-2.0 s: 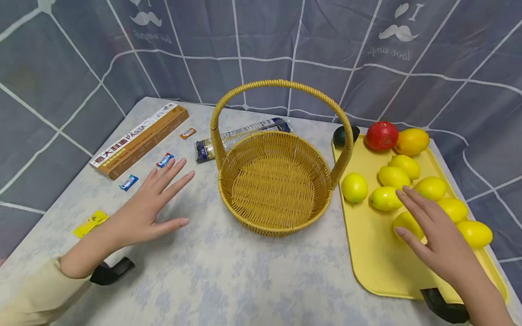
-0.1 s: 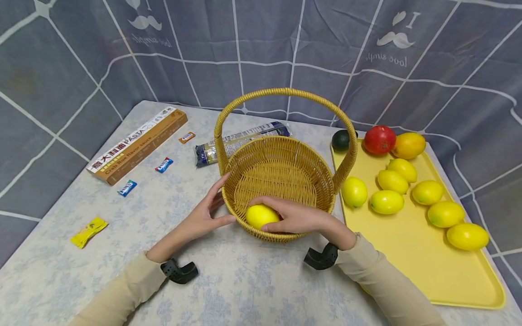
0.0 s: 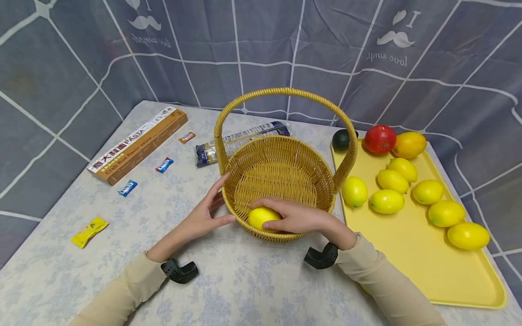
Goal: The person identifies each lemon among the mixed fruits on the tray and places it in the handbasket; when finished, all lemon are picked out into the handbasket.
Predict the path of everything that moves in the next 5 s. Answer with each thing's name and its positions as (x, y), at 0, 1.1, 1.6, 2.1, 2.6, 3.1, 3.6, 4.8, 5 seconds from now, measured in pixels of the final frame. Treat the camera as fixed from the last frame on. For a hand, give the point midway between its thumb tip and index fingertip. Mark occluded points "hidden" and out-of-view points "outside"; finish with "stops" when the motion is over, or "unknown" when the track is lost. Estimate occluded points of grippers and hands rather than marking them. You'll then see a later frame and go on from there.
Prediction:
yellow lemon: (263, 218) (250, 202) stops
yellow lemon: (386, 201) (383, 204) (345, 211) (289, 212) (273, 222) (249, 210) stops
yellow lemon: (354, 191) (354, 191) (354, 191) (354, 191) (354, 191) (354, 191) (354, 192) (291, 210) (284, 209)
right hand: (252, 217) (385, 197) (339, 209) (280, 210) (266, 217) (367, 182) (350, 182) (283, 204) (274, 203)

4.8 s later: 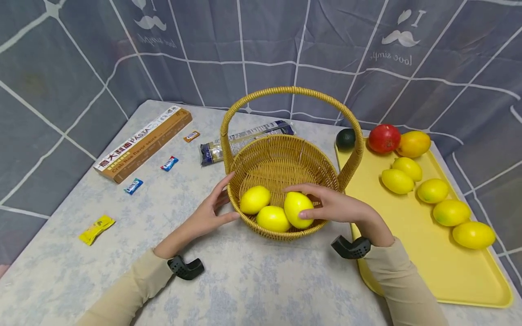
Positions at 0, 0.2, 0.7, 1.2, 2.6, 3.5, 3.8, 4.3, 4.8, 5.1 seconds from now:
yellow lemon: (299, 209) (291, 207) (285, 209) (283, 191) stops
yellow lemon: (397, 181) (397, 181) (397, 181) (397, 181) (339, 200) (301, 213) (300, 209) (315, 203) stops
yellow lemon: (407, 169) (407, 169) (407, 169) (407, 169) (407, 169) (407, 169) (407, 169) (396, 173) (390, 176) (388, 176)
right hand: (289, 203) (280, 202) (277, 194) (386, 180) (339, 196) (293, 209) (294, 201) (393, 175) unknown

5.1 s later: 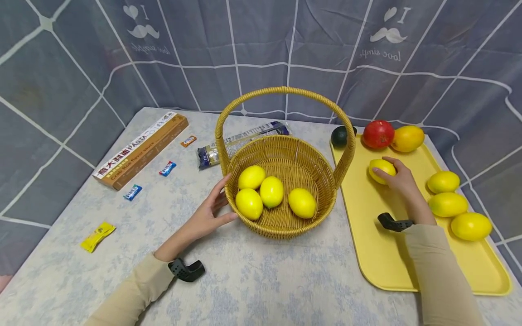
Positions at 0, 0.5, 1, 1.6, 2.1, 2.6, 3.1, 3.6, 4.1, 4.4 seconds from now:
yellow lemon: (382, 171) (361, 199) (284, 214) (269, 214) (266, 205) stops
yellow lemon: (471, 226) (471, 226) (471, 226) (471, 226) (471, 226) (471, 226) (469, 219) (441, 185) (299, 197) (290, 204)
right hand: (380, 161) (353, 192) (276, 212) (259, 211) (315, 189) (478, 208) (472, 212) (443, 176) (293, 188) (279, 197)

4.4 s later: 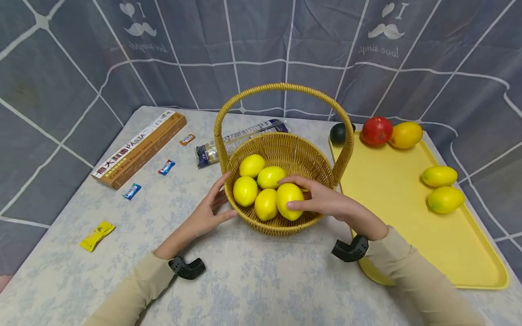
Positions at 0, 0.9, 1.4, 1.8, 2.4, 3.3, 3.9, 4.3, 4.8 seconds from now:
yellow lemon: (290, 201) (277, 204) stops
yellow lemon: (445, 199) (445, 199) (445, 199) (445, 199) (437, 194) (377, 188) (303, 202) (286, 214) (281, 215)
right hand: (278, 195) (270, 197) (325, 187) (443, 175) (437, 190) (376, 185) (300, 200) (285, 212) (304, 206)

